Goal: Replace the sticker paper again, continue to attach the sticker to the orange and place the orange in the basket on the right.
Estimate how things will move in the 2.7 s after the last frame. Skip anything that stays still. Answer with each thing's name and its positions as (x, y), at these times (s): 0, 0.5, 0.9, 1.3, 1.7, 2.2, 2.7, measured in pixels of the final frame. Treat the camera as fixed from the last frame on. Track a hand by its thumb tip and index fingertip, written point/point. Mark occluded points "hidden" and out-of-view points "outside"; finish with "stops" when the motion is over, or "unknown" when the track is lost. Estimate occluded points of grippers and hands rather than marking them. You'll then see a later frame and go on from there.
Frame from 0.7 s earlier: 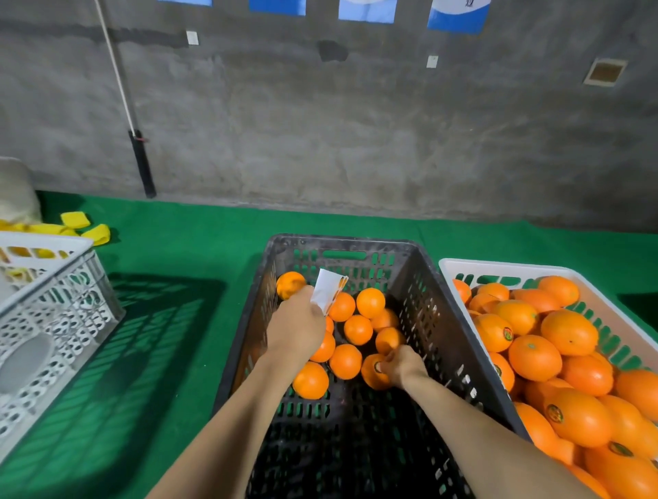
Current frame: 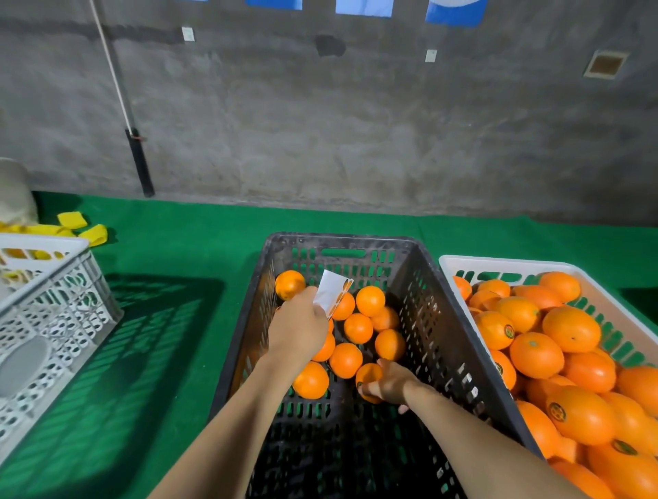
white sheet of round stickers: (331, 292) (331, 295) (332, 299) (327, 320) (322, 317) (354, 333) (477, 409)
orange: (372, 382) (371, 347) (439, 259) (481, 281) stops
left hand: (313, 300)/(315, 293) (315, 301)/(315, 293) (318, 303)/(318, 295) (321, 307)/(327, 308) (313, 309)/(319, 307) (315, 311)/(338, 302) (359, 376)/(343, 425)
right hand: (359, 385)/(382, 357) (357, 339)/(373, 343) (451, 250)/(429, 264) (492, 274)/(451, 264) (434, 260)/(424, 258) (388, 317)/(406, 317) (554, 383)/(565, 389)

